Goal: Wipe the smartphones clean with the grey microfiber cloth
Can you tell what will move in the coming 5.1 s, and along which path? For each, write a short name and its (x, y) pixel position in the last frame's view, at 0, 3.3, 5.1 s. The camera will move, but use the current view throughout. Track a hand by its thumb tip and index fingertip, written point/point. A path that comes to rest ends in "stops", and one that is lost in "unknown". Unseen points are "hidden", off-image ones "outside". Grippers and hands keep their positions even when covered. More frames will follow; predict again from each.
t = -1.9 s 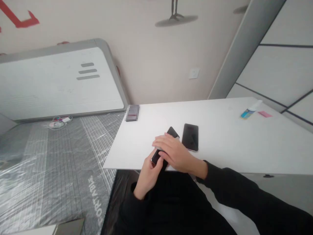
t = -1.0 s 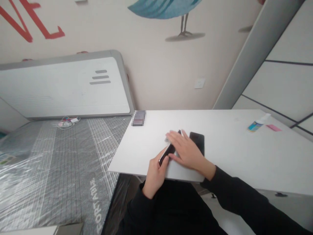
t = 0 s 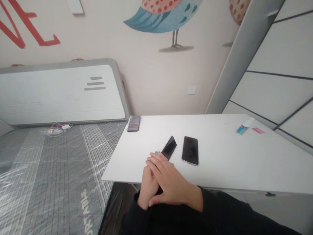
grey microfiber cloth: (157, 153) (155, 153) (166, 173)
right hand: (151, 196)/(149, 156) (153, 196)/(149, 156) (154, 186)/(151, 154)

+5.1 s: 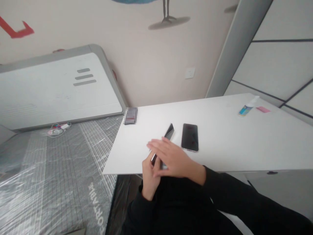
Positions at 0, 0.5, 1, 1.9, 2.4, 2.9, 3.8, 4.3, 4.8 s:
grey microfiber cloth: (164, 164) (163, 166) (167, 156) (173, 142) (167, 136) (157, 144) (158, 141) (161, 138) (162, 136)
left hand: (161, 155)/(161, 147) (161, 158)/(160, 150) (155, 155)/(155, 151) (162, 145)/(164, 141) (167, 148)/(170, 144) unknown
right hand: (151, 178)/(147, 146) (151, 176)/(144, 149) (141, 174)/(139, 154) (170, 138)/(167, 134) (172, 129)/(166, 125) (151, 148)/(151, 139) (156, 142)/(154, 142) (153, 143)/(157, 140) (152, 142)/(159, 139)

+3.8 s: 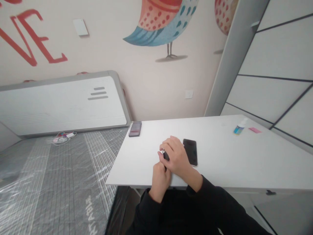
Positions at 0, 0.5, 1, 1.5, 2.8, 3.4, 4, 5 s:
black smartphone with silver edges: (166, 157) (167, 156) (167, 156) (166, 155) (165, 164) (166, 167) (166, 165) (167, 164)
grey microfiber cloth: (162, 151) (165, 149) (166, 147) (165, 145) (161, 154) (163, 156) (165, 157) (165, 157)
right hand: (160, 152)/(158, 152) (158, 152)/(161, 151) (157, 151)/(163, 149) (154, 155)/(163, 146) (159, 154)/(156, 155) (161, 155)/(156, 156) (162, 155)/(158, 155) (162, 153)/(159, 156)

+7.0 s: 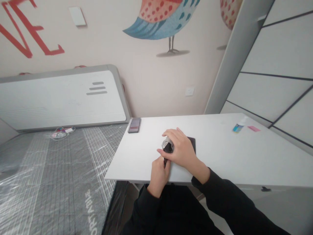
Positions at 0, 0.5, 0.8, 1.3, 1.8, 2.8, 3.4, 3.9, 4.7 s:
black smartphone with silver edges: (168, 150) (168, 150) (165, 152) (166, 152) (166, 152) (167, 149) (166, 159) (165, 163) (166, 156)
grey microfiber cloth: (167, 141) (168, 141) (166, 145) (166, 144) (164, 146) (170, 141) (163, 151) (160, 154) hidden
right hand: (158, 148)/(161, 139) (157, 150)/(160, 140) (156, 150)/(157, 140) (156, 151)/(157, 139) (156, 152)/(154, 140) (157, 153)/(159, 138) (160, 150)/(156, 148) (162, 148)/(160, 153) (161, 147)/(163, 152)

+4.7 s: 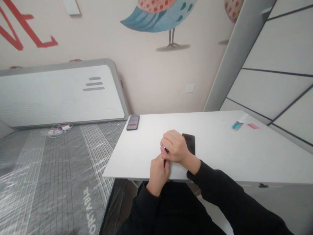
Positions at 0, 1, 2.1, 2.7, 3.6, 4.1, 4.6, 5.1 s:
black smartphone with silver edges: (165, 154) (165, 161) (166, 160) (165, 151) (168, 150) (167, 163) (168, 152) (167, 157)
grey microfiber cloth: hidden (161, 152) (160, 152) (162, 142) (167, 143) stops

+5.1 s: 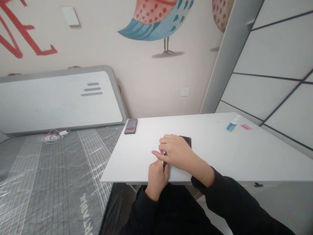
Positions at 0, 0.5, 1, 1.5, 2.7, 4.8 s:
black smartphone with silver edges: (165, 159) (166, 156) (165, 167) (168, 154) (164, 154) (160, 155)
grey microfiber cloth: (163, 147) (161, 146) (161, 148) (162, 149) (170, 144) (168, 151)
left hand: (165, 162)/(168, 162) (165, 162)/(168, 163) (165, 164)/(168, 166) (165, 162)/(168, 162) (159, 160)/(163, 154) (158, 159)/(159, 155)
right hand: (152, 151)/(163, 155) (160, 153)/(159, 147) (160, 147)/(160, 156) (162, 149)/(163, 150) (175, 135)/(172, 143) (170, 152)/(161, 140)

